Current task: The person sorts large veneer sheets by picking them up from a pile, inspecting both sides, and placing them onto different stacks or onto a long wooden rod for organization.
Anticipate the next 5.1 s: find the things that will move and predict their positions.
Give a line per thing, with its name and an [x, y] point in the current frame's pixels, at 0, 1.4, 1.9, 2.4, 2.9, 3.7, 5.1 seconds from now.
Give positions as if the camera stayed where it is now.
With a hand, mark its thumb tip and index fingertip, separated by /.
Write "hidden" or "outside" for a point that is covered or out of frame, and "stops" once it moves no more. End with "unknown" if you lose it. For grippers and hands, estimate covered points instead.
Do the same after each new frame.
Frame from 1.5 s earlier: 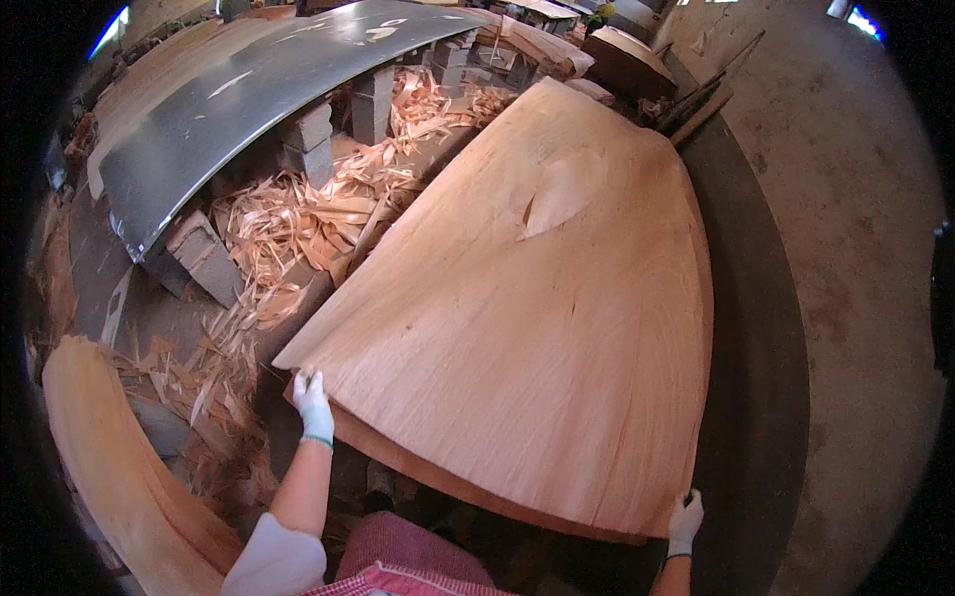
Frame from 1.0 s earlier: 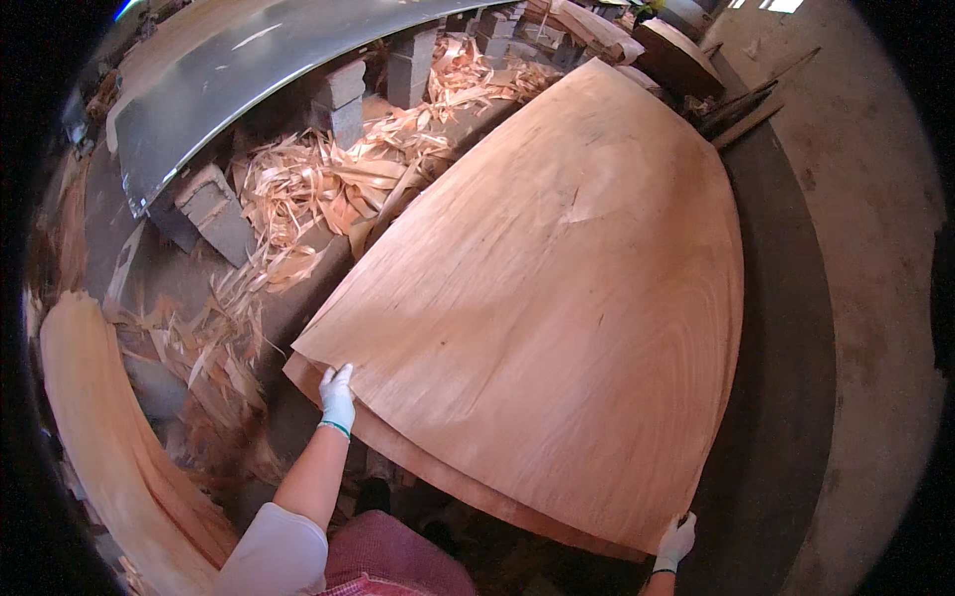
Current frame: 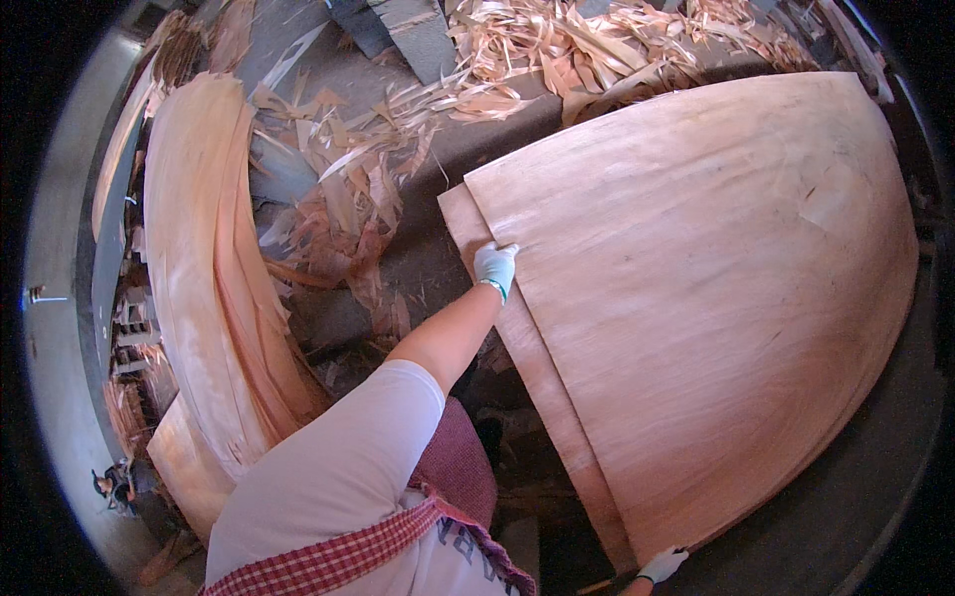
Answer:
large reddish veneer sheet: [709, 276] [680, 363] [742, 354] [779, 262] stops
long thin wooden rod: hidden [756, 510] [756, 510] outside [840, 513] [844, 329] [588, 105]
small black knife: [679, 551] [677, 533] [632, 572] outside outside [605, 561] hidden
left hand: [517, 244]/[511, 246] [497, 247]/[488, 255] [567, 427]/[593, 414] [563, 413]/[586, 400] [569, 421]/[581, 405] [673, 463]/[653, 446] [296, 152]/[301, 152]
right hand: [679, 545]/[685, 549] [675, 529]/[679, 537] [635, 567]/[635, 573] outside outside [600, 561]/[608, 547] [530, 133]/[522, 143]

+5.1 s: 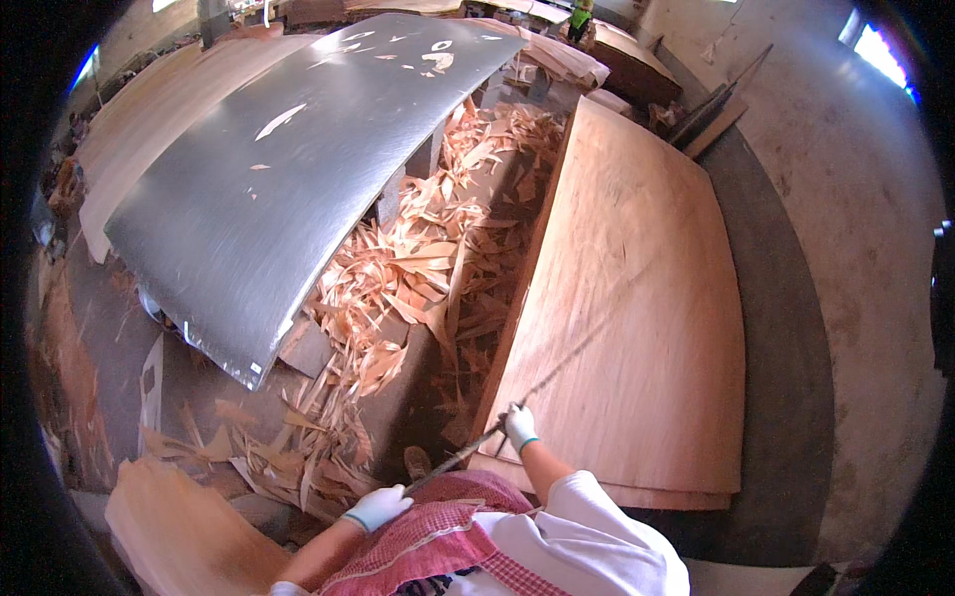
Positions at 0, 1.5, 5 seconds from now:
long thin wooden rod: [549, 375] [454, 383] hidden
left hand: [415, 501]/[400, 497] [235, 433]/[234, 420] [57, 249]/[58, 247]
right hand: [514, 399]/[510, 405] [381, 391]/[384, 401] [115, 249]/[114, 251]

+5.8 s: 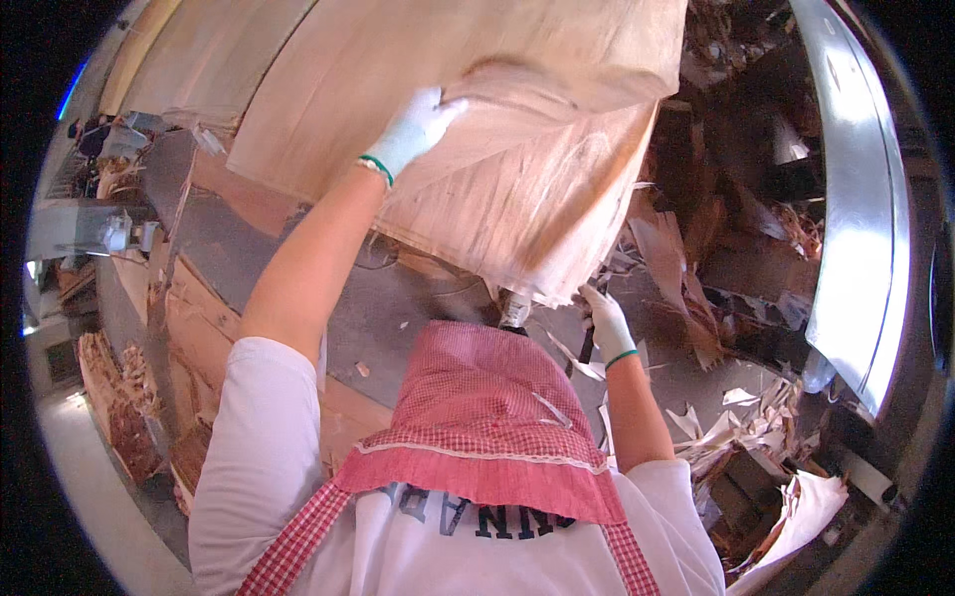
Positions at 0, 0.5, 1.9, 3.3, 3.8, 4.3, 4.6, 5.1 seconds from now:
small black knife: [588, 343] [537, 319] [550, 314] [538, 324] [514, 172] [490, 178] [512, 218] [550, 334]
bundle of tan veneer sheets: [485, 67] [400, 12] [488, 46] outside [474, 9] [472, 29] [472, 36] [489, 12]
left hand: [468, 107]/[457, 110] outside [439, 27]/[422, 27] [406, 28]/[419, 23] [472, 145]/[485, 150] [470, 129]/[477, 133] [476, 136]/[482, 137] outside
right hand: [586, 284]/[580, 293] [556, 287]/[551, 292] [581, 265]/[579, 266] [558, 286]/[559, 284] [489, 151]/[527, 149] [461, 174]/[506, 161] [497, 204]/[534, 202] [584, 298]/[576, 299]

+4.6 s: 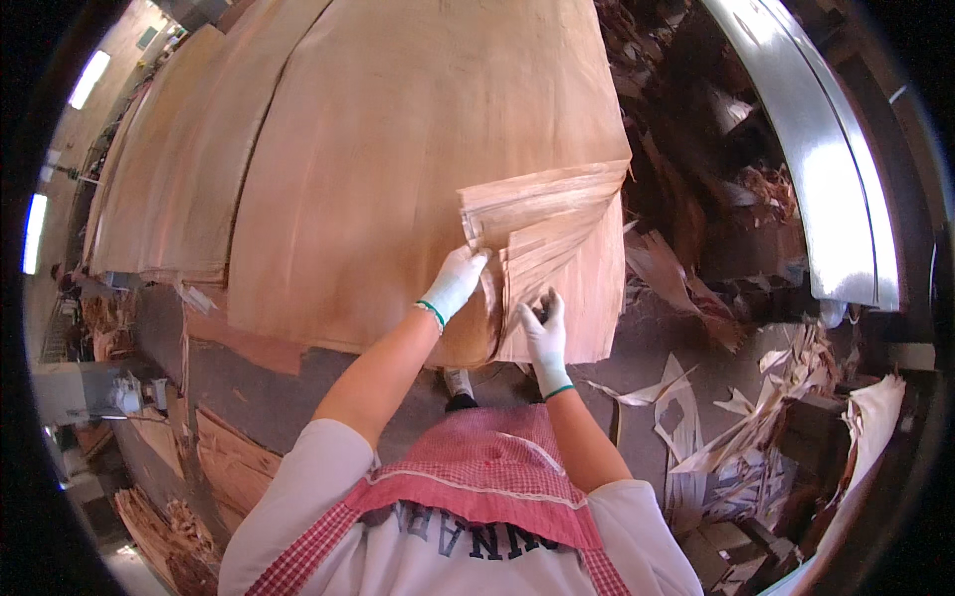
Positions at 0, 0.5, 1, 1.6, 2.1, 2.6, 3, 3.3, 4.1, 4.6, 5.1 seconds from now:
small black knife: [542, 313] [599, 392] [613, 390] [608, 401] [601, 393] [610, 393] [605, 417] [585, 359] [479, 320] [335, 226] [409, 224]
bundle of tan veneer sheets: [448, 149] [464, 126] [409, 98] [300, 50] [290, 53] [430, 71] [401, 135] [409, 126] [400, 174] [273, 177] [236, 180]
left hand: [486, 251]/[489, 247] [331, 81]/[330, 86] [292, 12]/[301, 2] unknown
right hand: [526, 306]/[553, 290] [618, 351]/[610, 353] [621, 363]/[627, 366] [608, 381]/[609, 384] [599, 377]/[601, 379] [605, 385]/[607, 387] [600, 382]/[604, 383] [575, 355]/[581, 355] [456, 314]/[468, 309] [312, 189]/[322, 192] [414, 155]/[428, 158]

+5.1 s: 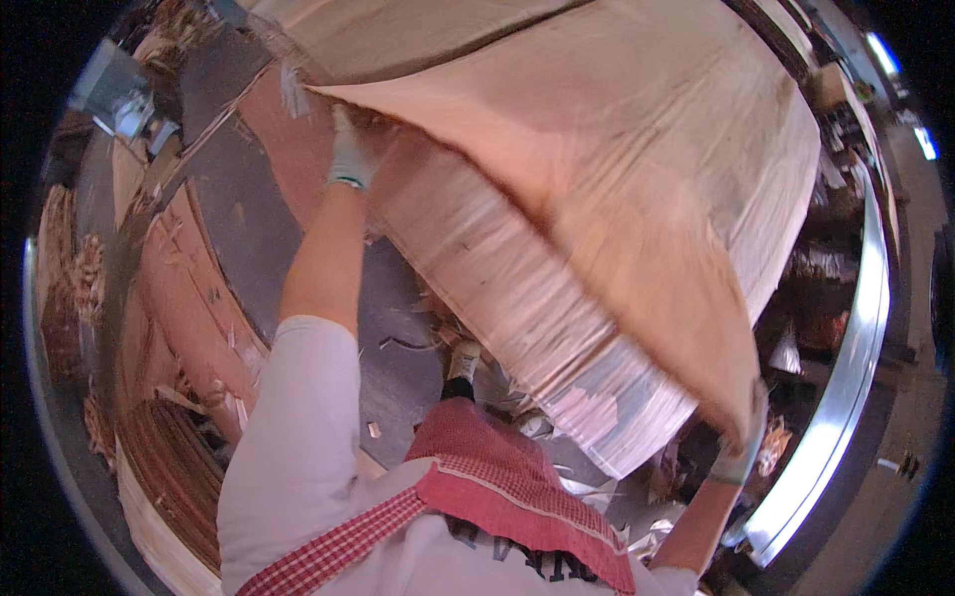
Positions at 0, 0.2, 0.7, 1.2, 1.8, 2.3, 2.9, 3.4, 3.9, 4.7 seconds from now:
small black knife: [703, 396] [711, 411] [640, 401] [689, 223] [582, 356] [630, 379] [627, 370] [631, 356] [623, 325] [671, 566]
bundle of tan veneer sheets: [627, 156] [581, 192] [617, 177] [639, 167] [656, 200] [663, 228] [689, 272] [691, 256] [695, 256] [762, 494]
left hand: [353, 109]/[385, 106] [367, 142]/[399, 137] [406, 153]/[409, 145] [569, 309]/[596, 304] [479, 277]/[480, 253] [505, 254]/[501, 234] [600, 372]/[598, 354] [570, 307]/[564, 288] [604, 347]/[605, 335] [673, 448]/[663, 448]
right hand: [756, 381]/[744, 368] [694, 409]/[691, 400] [621, 398]/[634, 393] [674, 227]/[669, 230] [574, 354]/[583, 360] [620, 370]/[624, 378] [618, 367]/[628, 369] [620, 353]/[631, 357] [615, 324]/[624, 335] [661, 570]/[669, 563]

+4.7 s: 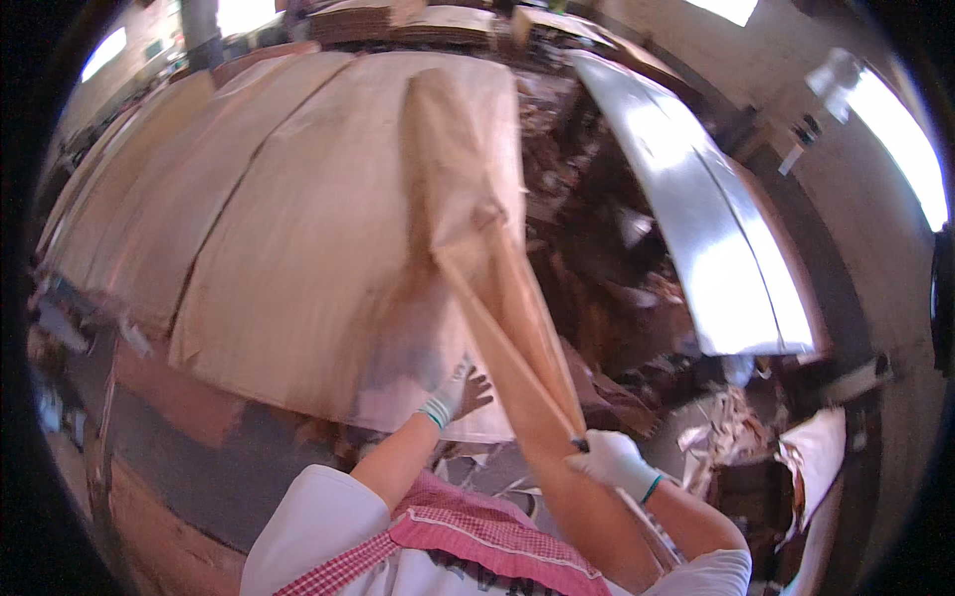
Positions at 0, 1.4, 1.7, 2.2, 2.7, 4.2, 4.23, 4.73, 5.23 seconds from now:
small black knife: [583, 446] hidden hidden [638, 293] [445, 329] [439, 278] [436, 283] [433, 327] [360, 131]
bundle of tan veneer sheets: [489, 283] [695, 232] [700, 228] [573, 260] stops
gray-stained veneer sheets: [351, 223] [351, 223] [351, 223] [393, 271] [373, 268] [347, 276] [347, 275] [349, 285] [369, 229]
left hand: [462, 359]/[480, 371] [652, 355]/[654, 361] [531, 452]/[537, 452] [475, 428]/[474, 437] [472, 320]/[467, 330] [477, 357]/[465, 361] [478, 350]/[467, 354] [476, 331]/[460, 337] [458, 415]/[450, 431]
right hand: [568, 458]/[586, 446] [794, 304]/[793, 298] [754, 268]/[749, 265] [634, 297]/[629, 297] [443, 337]/[438, 326] [443, 283]/[440, 270] [443, 290]/[439, 276] [443, 338]/[437, 323] [374, 140]/[346, 139]

